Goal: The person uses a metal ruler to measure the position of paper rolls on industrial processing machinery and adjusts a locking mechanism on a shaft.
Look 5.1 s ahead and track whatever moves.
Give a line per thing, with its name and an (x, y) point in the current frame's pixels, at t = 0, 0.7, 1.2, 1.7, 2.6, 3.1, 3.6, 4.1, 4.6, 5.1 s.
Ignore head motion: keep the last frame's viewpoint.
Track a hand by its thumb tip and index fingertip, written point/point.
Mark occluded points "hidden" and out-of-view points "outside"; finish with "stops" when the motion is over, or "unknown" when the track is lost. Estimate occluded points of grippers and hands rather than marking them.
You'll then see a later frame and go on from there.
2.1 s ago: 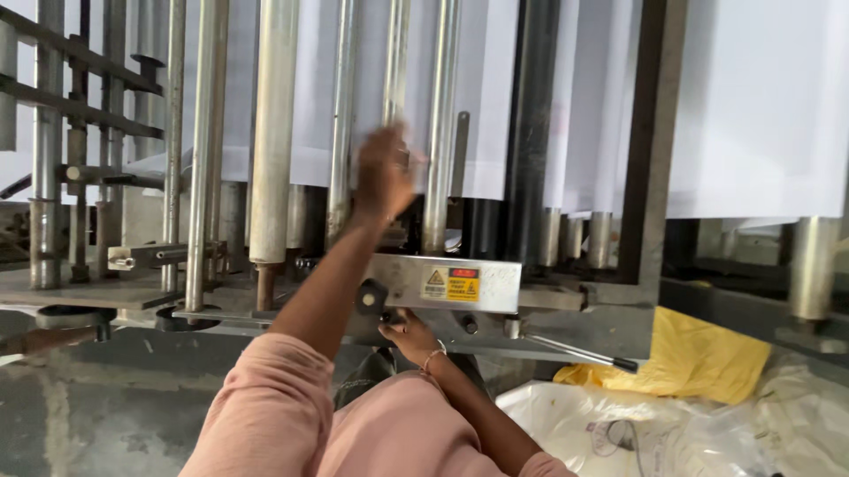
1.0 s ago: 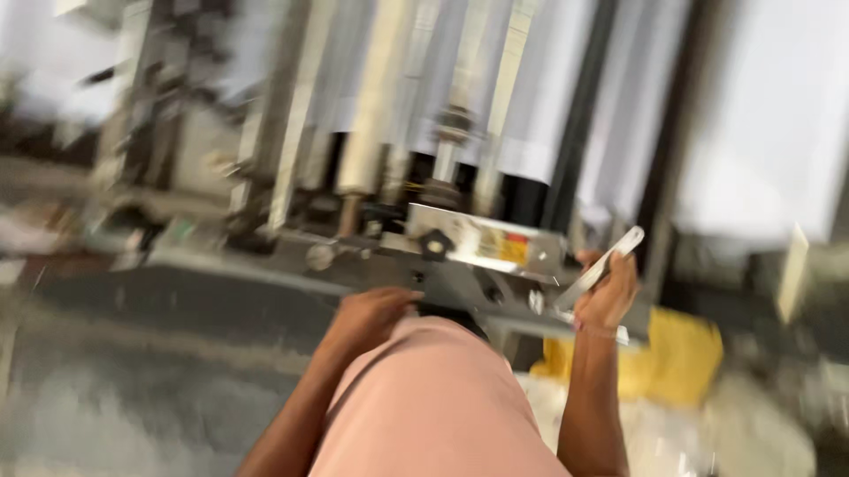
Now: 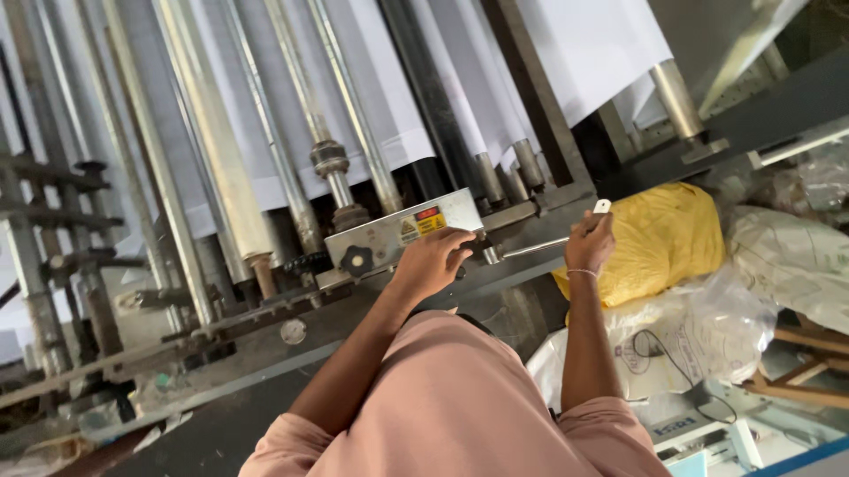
steel ruler: (596, 216) (561, 235) (305, 334) (267, 320) (232, 277) (236, 272) (237, 274) (238, 275) (236, 276) (381, 279)
left hand: (468, 252)/(470, 237) (366, 316)/(366, 298) (188, 397)/(164, 391) (137, 389)/(103, 397) (136, 388)/(93, 400) (137, 388)/(90, 400) (138, 389)/(93, 401) (141, 384)/(93, 400) (140, 390)/(100, 400) (270, 376)/(277, 378)
right hand: (586, 211)/(588, 222) (541, 217)/(534, 227) (288, 344)/(304, 338) (242, 319)/(255, 327) (210, 286)/(227, 296) (217, 280)/(229, 290) (221, 279)/(230, 292) (222, 279)/(229, 292) (221, 280)/(230, 295) (386, 239)/(364, 256)

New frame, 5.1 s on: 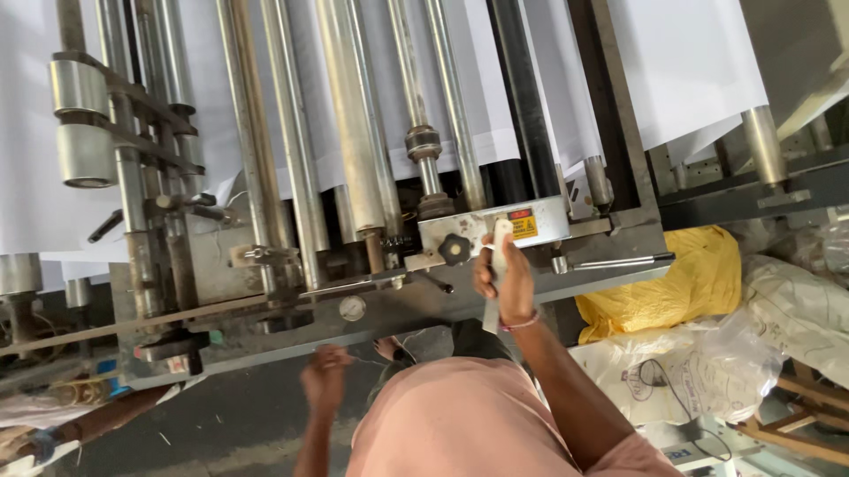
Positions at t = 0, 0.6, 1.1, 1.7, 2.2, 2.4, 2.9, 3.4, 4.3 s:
steel ruler: (496, 276) (579, 180) (539, 115) (480, 121) (481, 121) (479, 119) (487, 117) (541, 176) (371, 276)
left hand: (333, 352)/(339, 355) (565, 229)/(555, 221) (530, 170)/(533, 154) (482, 166)/(482, 151) (482, 170)/(482, 154) (482, 165)/(482, 150) (485, 164)/(486, 151) (423, 238)/(418, 215) (205, 358)/(220, 354)
right hand: (508, 237)/(481, 250) (583, 144)/(573, 141) (530, 87)/(539, 72) (479, 95)/(480, 95) (481, 96)/(483, 95) (481, 95)/(482, 95) (487, 97)/(486, 92) (542, 129)/(551, 126) (377, 227)/(388, 227)

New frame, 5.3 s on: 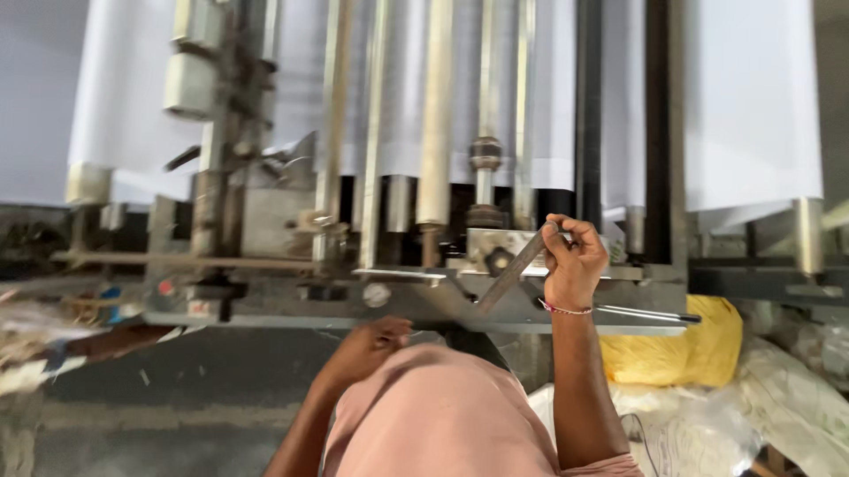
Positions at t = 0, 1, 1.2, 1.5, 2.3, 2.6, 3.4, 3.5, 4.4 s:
steel ruler: (515, 269) (595, 139) (563, 131) (546, 136) stops
left hand: (401, 335)/(403, 323) (582, 190)/(588, 178) (554, 177)/(564, 154) (536, 183)/(541, 163) stops
right hand: (550, 227)/(563, 226) (599, 111)/(609, 106) (566, 108)/(568, 102) (553, 114)/(556, 114) stops

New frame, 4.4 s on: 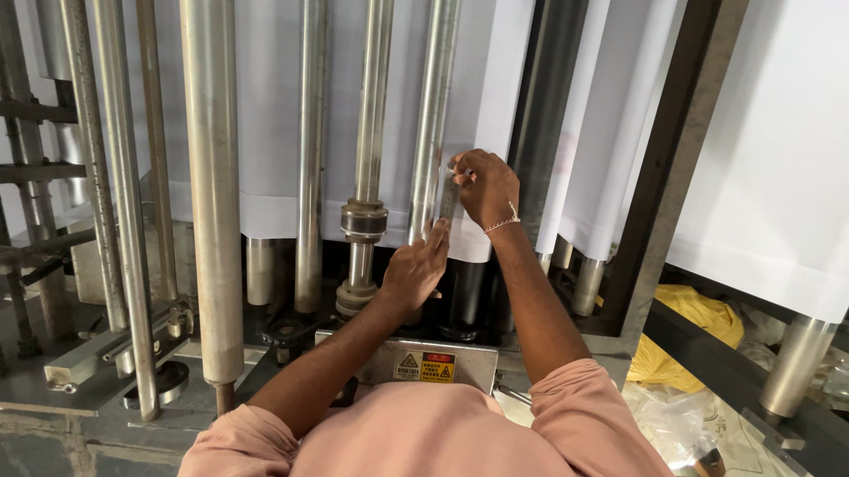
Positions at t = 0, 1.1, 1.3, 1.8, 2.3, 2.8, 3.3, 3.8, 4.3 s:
steel ruler: (448, 197) (447, 197) (446, 198) (445, 197) (467, 276) (311, 428) (217, 405) (235, 399) (243, 432)
left hand: (430, 254)/(440, 230) (429, 254)/(439, 231) (429, 253)/(439, 230) (428, 251)/(438, 229) (435, 345)/(451, 318) (43, 441)/(5, 443) (18, 396)/(48, 389) (73, 325)/(53, 311) (188, 374)/(188, 355)
right hand: (461, 171)/(462, 175) (461, 172)/(461, 176) (461, 172)/(461, 176) (457, 170)/(458, 174) (483, 231)/(478, 223) (298, 380)/(294, 383) (193, 368)/(194, 363) (222, 368)/(222, 367) (265, 417)/(269, 407)

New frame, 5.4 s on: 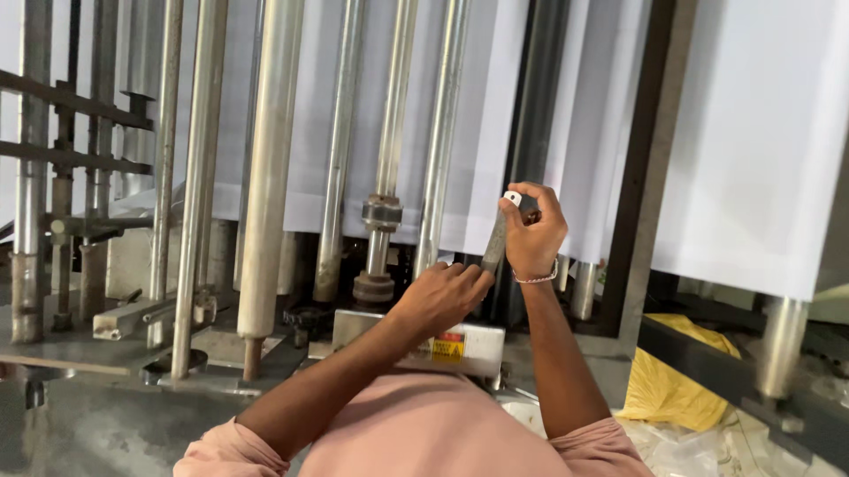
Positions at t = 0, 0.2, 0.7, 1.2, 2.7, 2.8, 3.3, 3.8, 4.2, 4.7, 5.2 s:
steel ruler: (499, 235) (477, 202) (458, 194) (456, 193) (461, 197) (474, 203) (434, 323) (379, 366) (263, 389) (238, 396) (227, 403)
left hand: (471, 295)/(478, 278) (457, 258)/(470, 230) (443, 249)/(451, 223) (446, 248)/(453, 224) (448, 247)/(449, 219) (449, 250)/(448, 223) (392, 373)/(398, 359) (66, 414)/outside (73, 394)/outside (60, 390)/outside (75, 379)/outside
right hand: (503, 197)/(514, 187) (479, 172)/(486, 162) (466, 170)/(468, 165) (465, 171)/(467, 167) (469, 175)/(472, 165) (482, 183)/(485, 170) (472, 256)/(459, 263) (395, 316)/(386, 320) (273, 340)/(267, 347) (244, 347)/(243, 351) (235, 360)/(229, 365)

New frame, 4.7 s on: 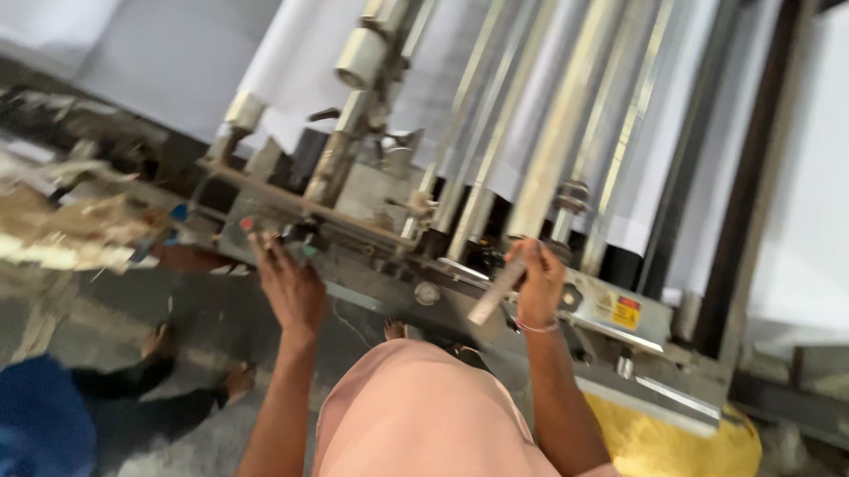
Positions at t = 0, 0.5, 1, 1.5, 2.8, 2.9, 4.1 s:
left hand: (304, 261)/(266, 234) (310, 259)/(269, 232) (312, 260)/(271, 232) (290, 266)/(253, 247) (48, 320)/(55, 314) (37, 310)/(45, 306) outside
right hand: (533, 242)/(517, 251) (533, 247)/(513, 255) (532, 247)/(512, 255) (529, 287)/(533, 251) (198, 307)/(216, 310) (179, 300)/(197, 305) outside

